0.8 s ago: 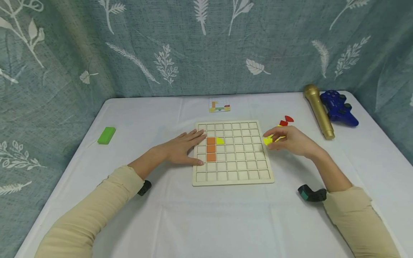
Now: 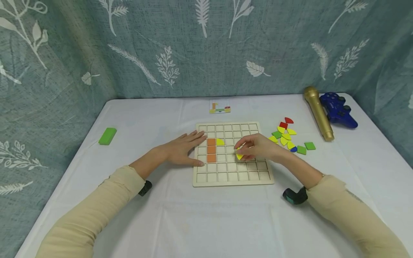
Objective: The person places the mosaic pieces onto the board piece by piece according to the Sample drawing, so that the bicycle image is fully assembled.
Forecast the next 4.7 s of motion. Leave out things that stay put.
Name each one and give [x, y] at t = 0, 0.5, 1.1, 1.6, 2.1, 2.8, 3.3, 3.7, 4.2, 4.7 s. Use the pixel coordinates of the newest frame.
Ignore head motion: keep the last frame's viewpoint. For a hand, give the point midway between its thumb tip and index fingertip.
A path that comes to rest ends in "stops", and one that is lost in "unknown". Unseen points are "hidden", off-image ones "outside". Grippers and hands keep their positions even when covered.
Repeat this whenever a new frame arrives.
yellow quarter-circle tile: [240, 155] [216, 164] [203, 166] stops
right hand: [228, 151] [208, 160] [196, 164] [195, 164] [188, 161] [198, 152] [229, 136] [257, 124] [273, 130] [265, 139]

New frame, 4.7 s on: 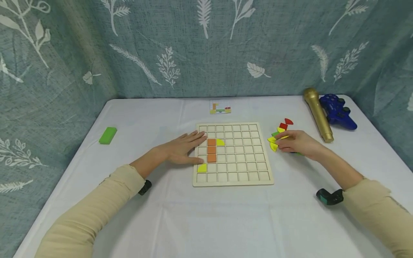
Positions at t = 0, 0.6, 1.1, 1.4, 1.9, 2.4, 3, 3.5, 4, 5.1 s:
yellow quarter-circle tile: [274, 147] [273, 146] [274, 146] [272, 142] [252, 153] [228, 167] [206, 177] [203, 177] [202, 177] [199, 176]
right hand: [265, 140] [262, 143] [262, 144] [259, 144] [243, 153] [220, 166] [199, 175] [196, 173] [196, 169] [190, 171]

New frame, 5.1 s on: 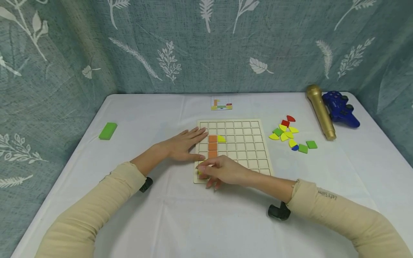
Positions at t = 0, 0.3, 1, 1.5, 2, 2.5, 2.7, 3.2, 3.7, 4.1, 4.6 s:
yellow quarter-circle tile: [292, 143] [292, 143] [292, 143] [292, 143] [292, 143] [291, 144] [290, 144] [292, 142] [285, 139] [272, 144] [252, 151]
right hand: [191, 169] [202, 163] [253, 131] [277, 122] [279, 128] [276, 141] [275, 141] [275, 141] [273, 137] [261, 142] [243, 149]

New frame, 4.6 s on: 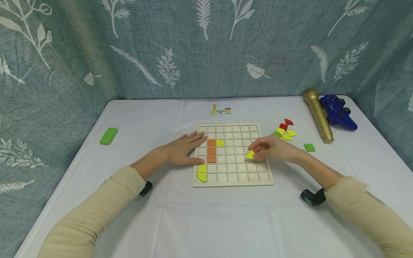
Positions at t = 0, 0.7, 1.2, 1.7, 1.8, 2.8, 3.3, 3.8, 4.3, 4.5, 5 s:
yellow quarter-circle tile: [250, 155] [223, 171] [213, 176] stops
right hand: [242, 153] [215, 168] [205, 172] [204, 172] [204, 171] [204, 164] [209, 162] [238, 144] [267, 128] stops

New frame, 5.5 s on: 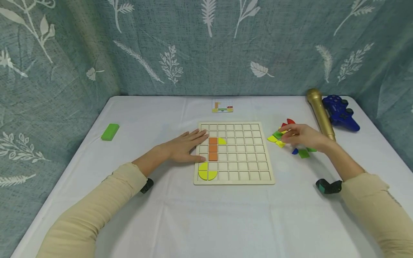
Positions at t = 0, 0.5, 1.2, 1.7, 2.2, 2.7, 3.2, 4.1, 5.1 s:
yellow quarter-circle tile: [280, 143] [280, 144] [283, 141] [270, 144] [250, 150] [228, 157] [216, 163] [213, 166] [212, 166]
right hand: [270, 136] [268, 142] [270, 140] [259, 142] [240, 148] [218, 156] [207, 162] [205, 163] [204, 164]

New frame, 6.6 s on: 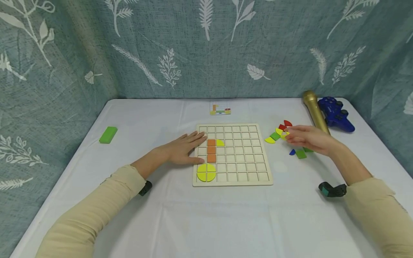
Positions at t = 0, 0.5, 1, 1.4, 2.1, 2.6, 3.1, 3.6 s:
green square tile: [301, 154] [301, 154] [301, 156] [303, 155] [298, 149] [278, 153] [255, 159] [236, 163]
right hand: [277, 131] [284, 139] [287, 152] [287, 153] [286, 147] [267, 151] [245, 156] [227, 161]

